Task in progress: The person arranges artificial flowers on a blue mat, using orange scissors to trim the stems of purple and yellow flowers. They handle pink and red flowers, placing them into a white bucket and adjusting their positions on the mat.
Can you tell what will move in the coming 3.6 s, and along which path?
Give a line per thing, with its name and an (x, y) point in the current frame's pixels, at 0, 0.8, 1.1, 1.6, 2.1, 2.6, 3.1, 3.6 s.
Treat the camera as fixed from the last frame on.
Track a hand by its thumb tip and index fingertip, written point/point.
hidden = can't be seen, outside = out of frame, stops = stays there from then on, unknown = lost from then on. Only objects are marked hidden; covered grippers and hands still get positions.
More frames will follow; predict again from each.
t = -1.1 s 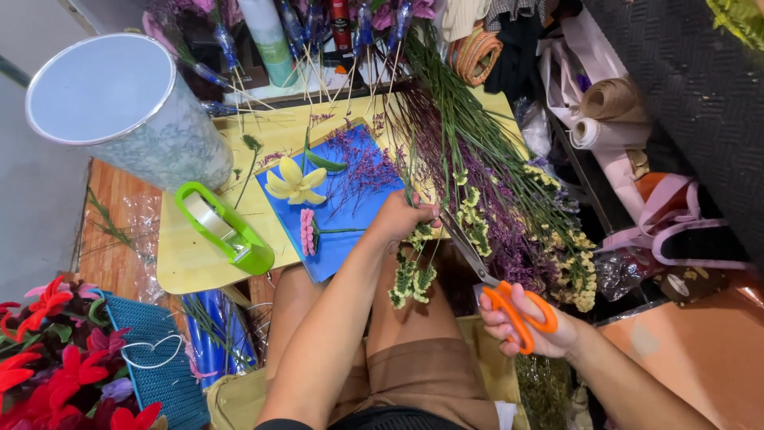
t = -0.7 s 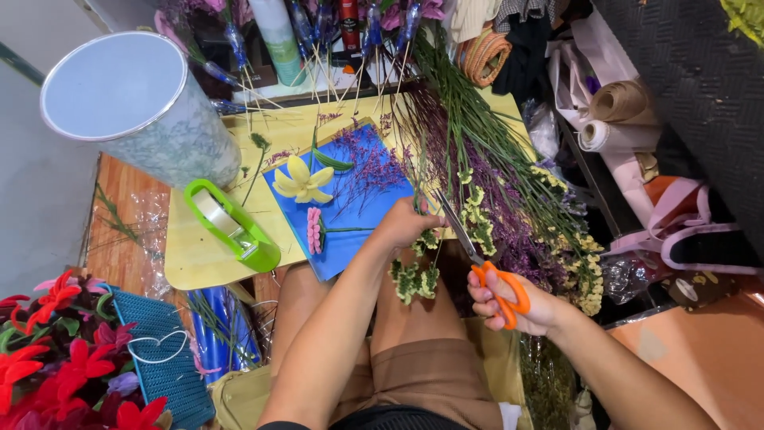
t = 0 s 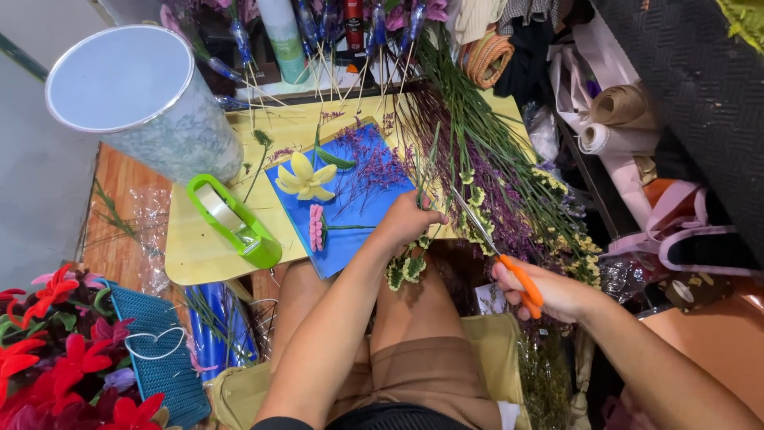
orange-handled scissors: (498, 256) (500, 245) (504, 226) (526, 181) (520, 174) (500, 191) stops
sprig of small pale yellow flowers: (413, 242) (408, 238) (383, 230) (226, 111) (244, 139) (210, 149) stops
yellow pipe-cleaner lily: (307, 180) (307, 180) (307, 180) (307, 180) (307, 180) (308, 190) (313, 139) (362, 141)
left hand: (445, 221)/(426, 211) (441, 216)/(425, 207) (428, 187)/(407, 185) (273, 93)/(256, 85) (280, 141)/(254, 126) (319, 173)/(311, 168) (290, 138)/(302, 136) (356, 189)/(368, 173)
right hand: (494, 269)/(489, 277) (496, 254)/(488, 259) (492, 242)/(490, 246) (498, 199)/(521, 193) (514, 210)/(537, 188) (498, 216)/(514, 193) (428, 211)/(429, 199) (389, 186)/(388, 203)

